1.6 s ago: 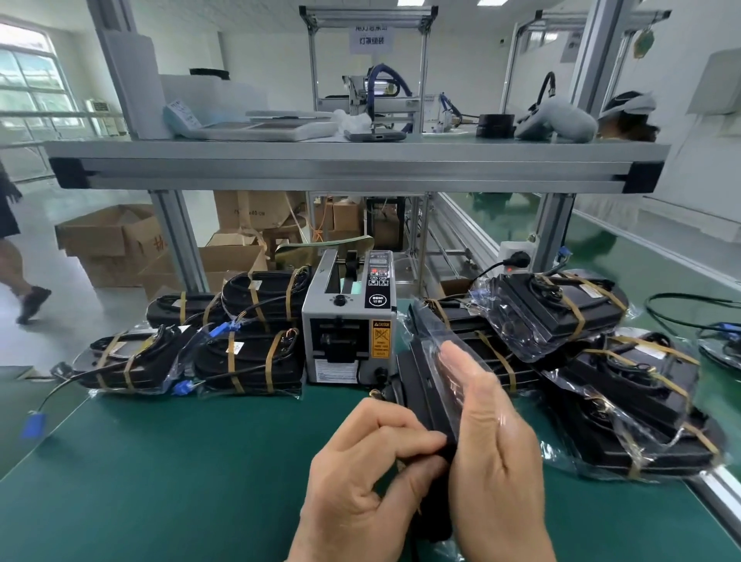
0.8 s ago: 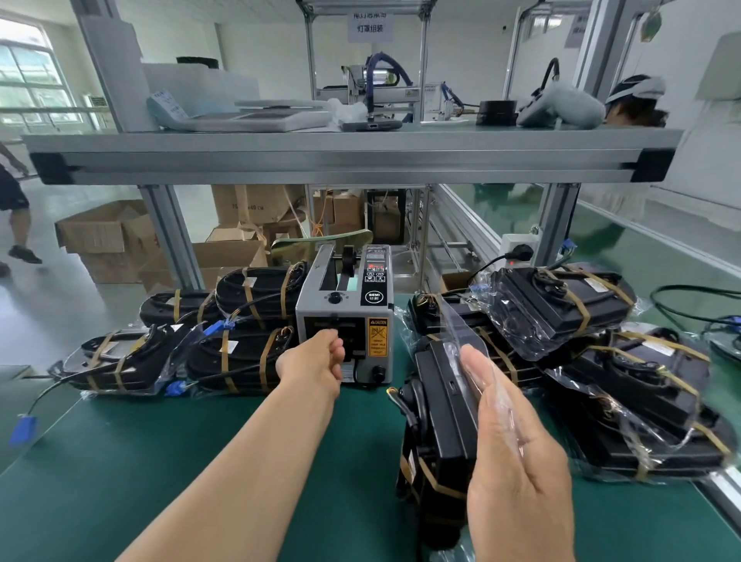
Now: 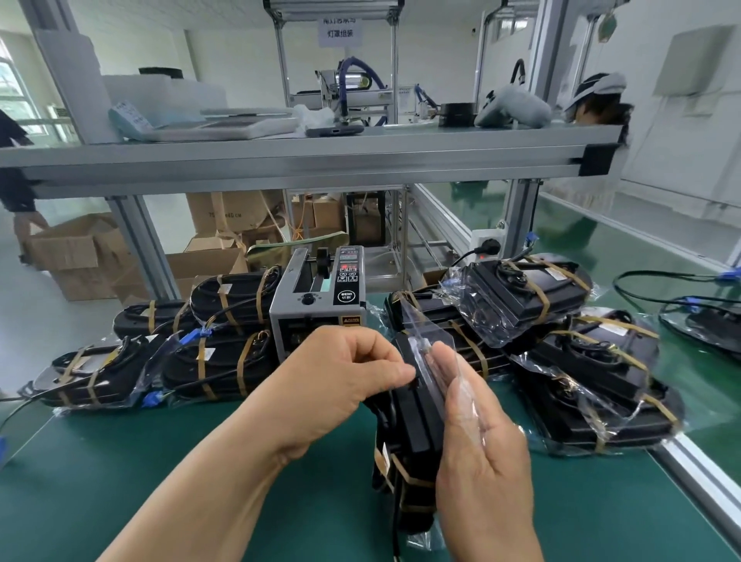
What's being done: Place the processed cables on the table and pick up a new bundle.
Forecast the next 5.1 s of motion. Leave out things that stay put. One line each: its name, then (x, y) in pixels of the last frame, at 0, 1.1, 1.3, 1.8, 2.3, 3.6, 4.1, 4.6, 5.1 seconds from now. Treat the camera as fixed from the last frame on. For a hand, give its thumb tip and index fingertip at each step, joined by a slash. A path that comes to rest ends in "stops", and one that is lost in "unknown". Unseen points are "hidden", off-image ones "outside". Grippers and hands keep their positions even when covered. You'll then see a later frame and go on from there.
black lamp unit with cable and plastic film: (415, 435) (405, 438) (403, 438) (402, 439) (407, 437) (360, 458) (363, 456) (360, 452) (369, 458)
left hand: (420, 371)/(405, 381) (413, 375)/(401, 384) (412, 376)/(401, 371) (415, 384)/(390, 366) (413, 388)/(381, 390) (392, 521)/(347, 477) (309, 391)/(319, 416) (308, 331)/(312, 343) (328, 352)/(323, 362)
right hand: (465, 373)/(439, 338) (449, 395)/(425, 342) (445, 391)/(419, 339) (443, 394)/(421, 344) (455, 394)/(422, 349) (401, 445)/(410, 477) (387, 477)/(419, 499) (391, 467)/(414, 500) (390, 470)/(423, 503)

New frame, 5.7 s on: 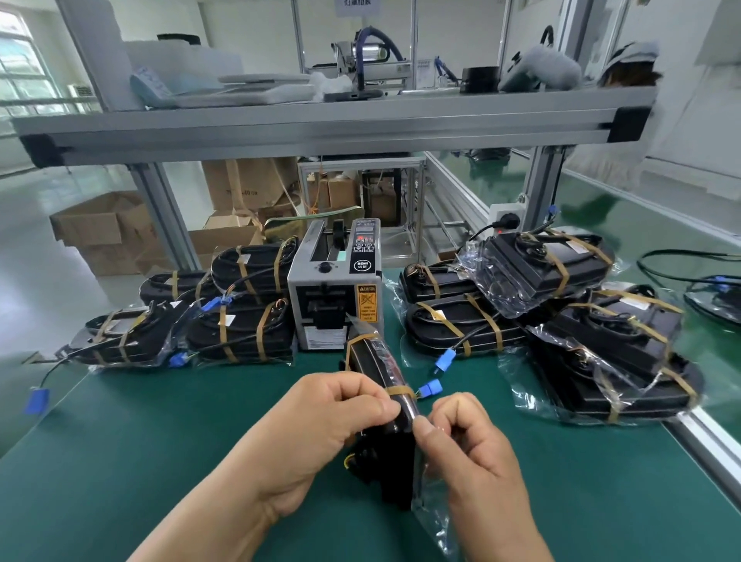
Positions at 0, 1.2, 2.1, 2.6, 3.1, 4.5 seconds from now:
left hand: (402, 409)/(398, 419) (403, 424)/(389, 438) (411, 423)/(391, 437) (397, 418)/(391, 437) (405, 423)/(391, 436) (399, 436)/(376, 416)
right hand: (410, 429)/(438, 453) (410, 450)/(434, 473) (410, 452)/(434, 471) (411, 450)/(435, 470) (408, 450)/(434, 472) (360, 329)/(376, 342)

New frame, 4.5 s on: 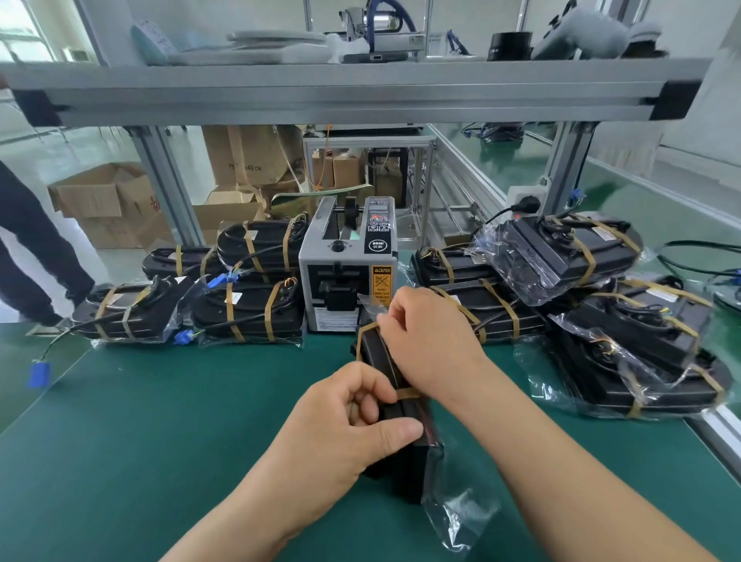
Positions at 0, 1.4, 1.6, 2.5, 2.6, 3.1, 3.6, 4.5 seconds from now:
left hand: (422, 428)/(399, 406) (339, 281)/(341, 286) (338, 285)/(333, 283) (392, 321)/(380, 333) (392, 322)/(380, 332) (391, 323)/(378, 333) (392, 323)/(381, 317) (382, 328)/(382, 320)
right hand: (378, 313)/(395, 327) (394, 314)/(405, 336) stops

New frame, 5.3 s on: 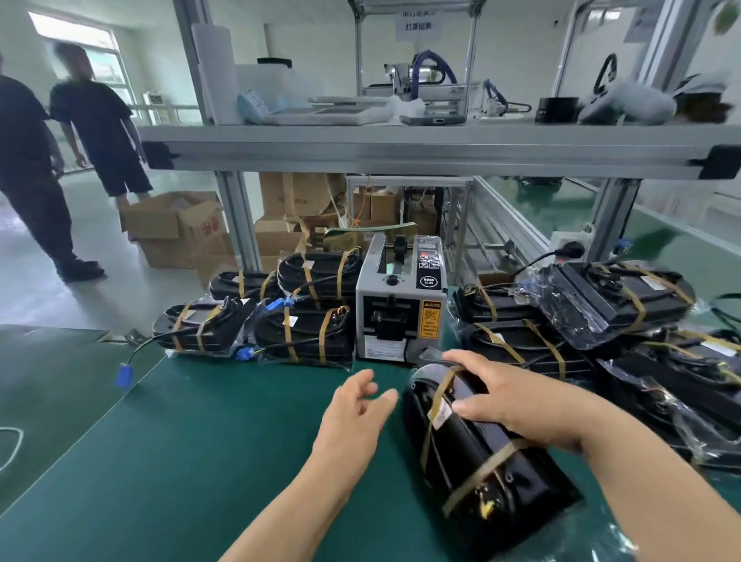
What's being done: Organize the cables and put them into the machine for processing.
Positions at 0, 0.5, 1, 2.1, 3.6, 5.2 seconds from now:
black lamp unit with cable and plastic film: (484, 458) (265, 302) (200, 226) (230, 257) hidden (259, 261)
black lamp unit with cable and plastic film: (614, 298) (614, 298) (614, 298) (614, 298) (614, 298) (506, 432)
left hand: (393, 391)/(380, 367) (222, 275)/(254, 296) (189, 228)/(189, 241) (222, 278)/(201, 278) (585, 240)/(528, 245) unknown
right hand: (446, 404)/(430, 347) (375, 237)/(349, 262) (241, 237)/(264, 214) (241, 285)/(260, 268) (677, 240)/(705, 221) (512, 431)/(500, 386)

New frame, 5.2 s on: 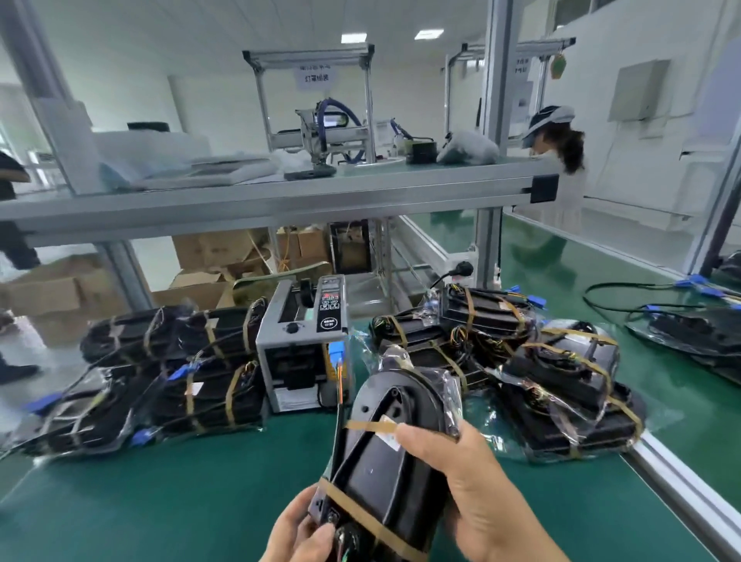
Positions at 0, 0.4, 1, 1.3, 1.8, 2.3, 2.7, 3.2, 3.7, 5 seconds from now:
black lamp unit with cable and plastic film: (388, 469) (374, 478) (357, 469) (350, 468) (379, 465) (396, 459) (387, 465) (380, 464) (377, 473) (374, 478)
right hand: (384, 470)/(385, 421) (344, 518)/(359, 411) (331, 523)/(355, 410) (319, 517)/(350, 406) (343, 529)/(361, 409) (358, 503)/(386, 407) (353, 524)/(370, 412) (360, 507)/(370, 407) (356, 518)/(363, 417) (349, 522)/(362, 417)

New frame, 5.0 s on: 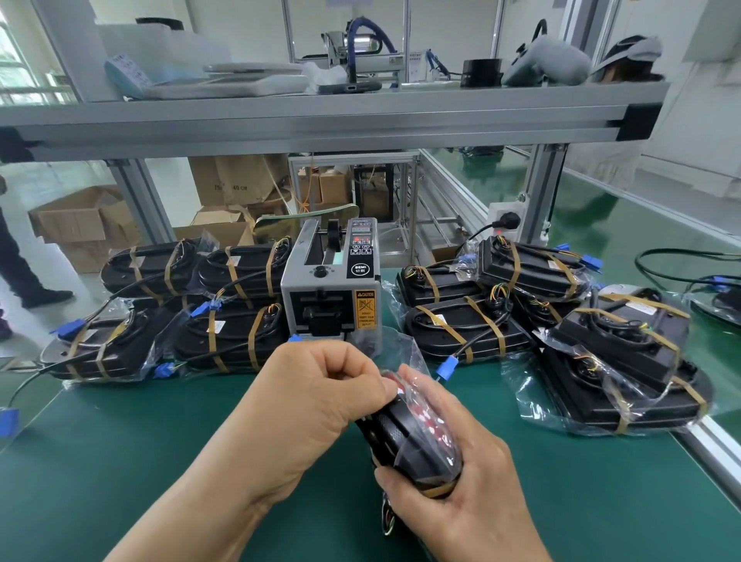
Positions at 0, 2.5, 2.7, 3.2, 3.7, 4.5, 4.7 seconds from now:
black lamp unit with cable and plastic film: (411, 440) (409, 427) (402, 427) (399, 421) (398, 412) (392, 416) (390, 417)
left hand: (402, 389)/(378, 404) (337, 473)/(328, 488) (302, 341)/(319, 349) (323, 309)/(319, 315) (348, 330)/(347, 343) (401, 395)/(387, 404) (398, 396)/(386, 406)
right hand: (383, 484)/(401, 375) (404, 474)/(426, 410) (396, 475)/(414, 410) (396, 458)/(413, 399) (403, 434)/(412, 381) (408, 428)/(407, 383) (407, 428)/(406, 384)

